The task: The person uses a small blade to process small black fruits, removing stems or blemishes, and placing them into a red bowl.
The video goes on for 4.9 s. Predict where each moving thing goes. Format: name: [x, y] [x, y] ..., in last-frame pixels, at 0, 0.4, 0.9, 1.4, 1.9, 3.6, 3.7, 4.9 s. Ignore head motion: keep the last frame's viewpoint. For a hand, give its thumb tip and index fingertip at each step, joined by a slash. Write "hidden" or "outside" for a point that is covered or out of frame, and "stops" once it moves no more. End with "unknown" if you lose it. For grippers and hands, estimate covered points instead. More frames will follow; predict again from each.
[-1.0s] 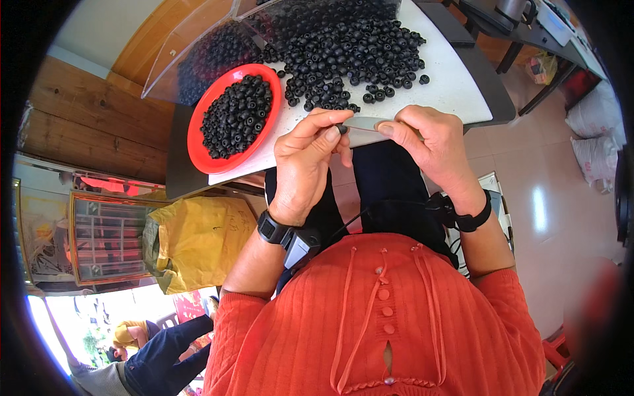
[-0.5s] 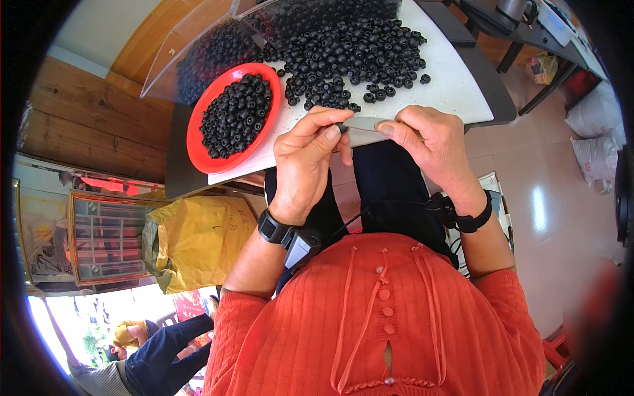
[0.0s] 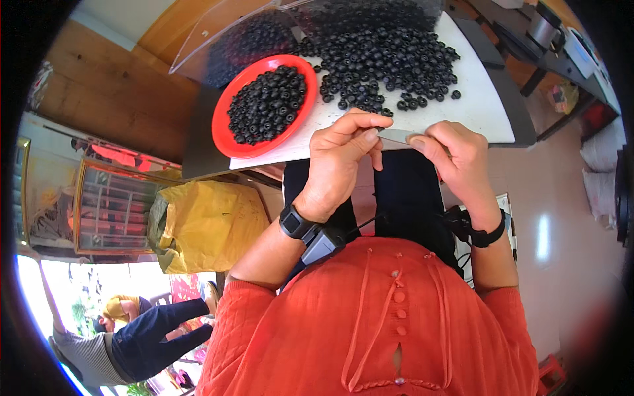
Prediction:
small metal blade: [405, 137] [426, 122] [437, 118] [444, 117] [450, 117] [396, 125] stops
small black fruit: hidden hidden hidden hidden [356, 127] [372, 126] stops
left hand: [370, 132]/[383, 119] [288, 101]/[290, 89] [310, 101]/[311, 89] [402, 107]/[399, 97] [353, 141]/[358, 133] [361, 124]/[373, 113] stops
right hand: [416, 138]/[433, 146] [435, 127]/[436, 136] [448, 125]/[441, 137] unknown

